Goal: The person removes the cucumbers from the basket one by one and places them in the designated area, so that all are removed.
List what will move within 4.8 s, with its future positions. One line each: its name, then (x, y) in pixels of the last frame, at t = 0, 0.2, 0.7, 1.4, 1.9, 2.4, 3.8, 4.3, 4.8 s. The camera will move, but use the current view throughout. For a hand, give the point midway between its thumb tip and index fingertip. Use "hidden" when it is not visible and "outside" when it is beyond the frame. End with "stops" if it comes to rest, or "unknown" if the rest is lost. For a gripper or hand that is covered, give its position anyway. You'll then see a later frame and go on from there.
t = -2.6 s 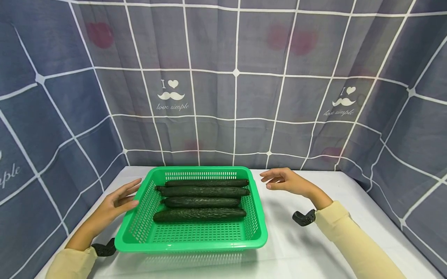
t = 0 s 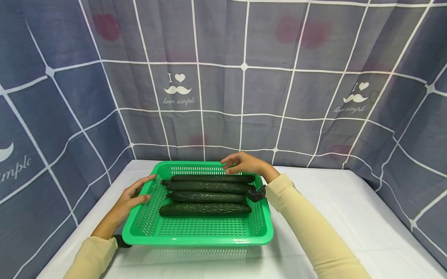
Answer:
dark green cucumber: (212, 178) (212, 178) (212, 178) (212, 178) (211, 178) (211, 177) (214, 168) (222, 171) (235, 176)
right hand: (222, 169) (220, 170) (217, 174) (215, 179) (215, 179) (215, 178) (226, 170) (238, 173) (252, 178)

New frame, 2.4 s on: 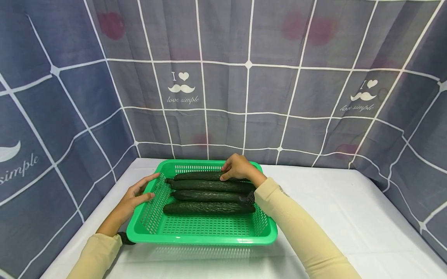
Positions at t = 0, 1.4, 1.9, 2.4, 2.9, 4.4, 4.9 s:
dark green cucumber: (214, 176) (217, 167) (226, 170) (239, 175) (254, 177) (302, 177) (307, 181)
right hand: (219, 177) (230, 169) (241, 172) (256, 177) (272, 179) (317, 181) (321, 184)

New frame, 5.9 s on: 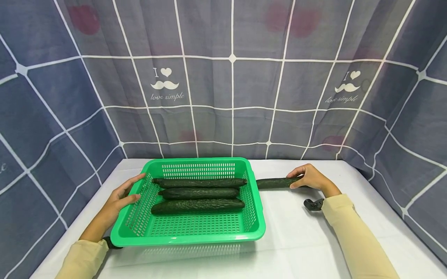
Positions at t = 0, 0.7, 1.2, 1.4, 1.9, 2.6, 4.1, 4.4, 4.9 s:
right hand: (289, 184) (287, 184) (285, 177) (283, 176) (275, 176) (261, 177) (227, 177) (219, 178) (209, 175)

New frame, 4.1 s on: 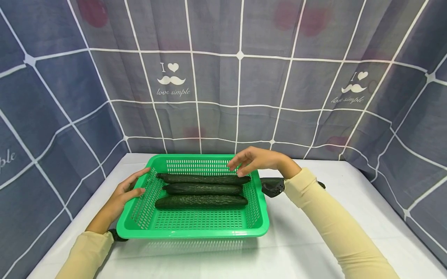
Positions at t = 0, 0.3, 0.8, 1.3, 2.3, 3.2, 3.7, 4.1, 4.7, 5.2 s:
dark green cucumber: hidden hidden hidden hidden hidden hidden (202, 176) (201, 175) (198, 169) (200, 165)
right hand: (232, 174) (223, 175) (213, 172) (207, 169) (203, 173) (206, 181) (205, 179) (204, 177) (204, 170) (206, 166)

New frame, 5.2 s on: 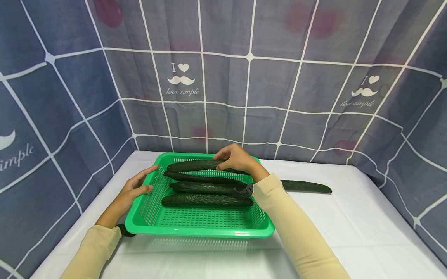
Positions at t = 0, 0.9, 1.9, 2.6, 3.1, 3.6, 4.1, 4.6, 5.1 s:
dark green cucumber: (207, 164) (221, 161) (243, 165) (255, 173) (265, 177) (276, 179) (289, 180) (300, 179) (306, 179)
right hand: (213, 165) (230, 161) (258, 167) (270, 174) (281, 180) (290, 182) (303, 182) (315, 182) (319, 184)

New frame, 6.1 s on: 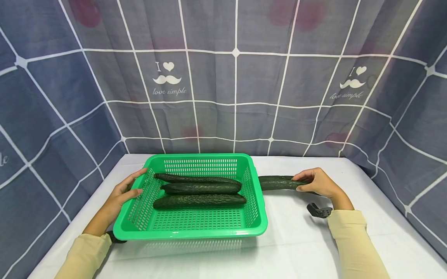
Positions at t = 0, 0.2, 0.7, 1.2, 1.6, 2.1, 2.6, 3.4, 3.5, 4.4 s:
right hand: (295, 187) (294, 187) (292, 189) (292, 190) (290, 189) (289, 184) (283, 181) (270, 182) (269, 183) (248, 188)

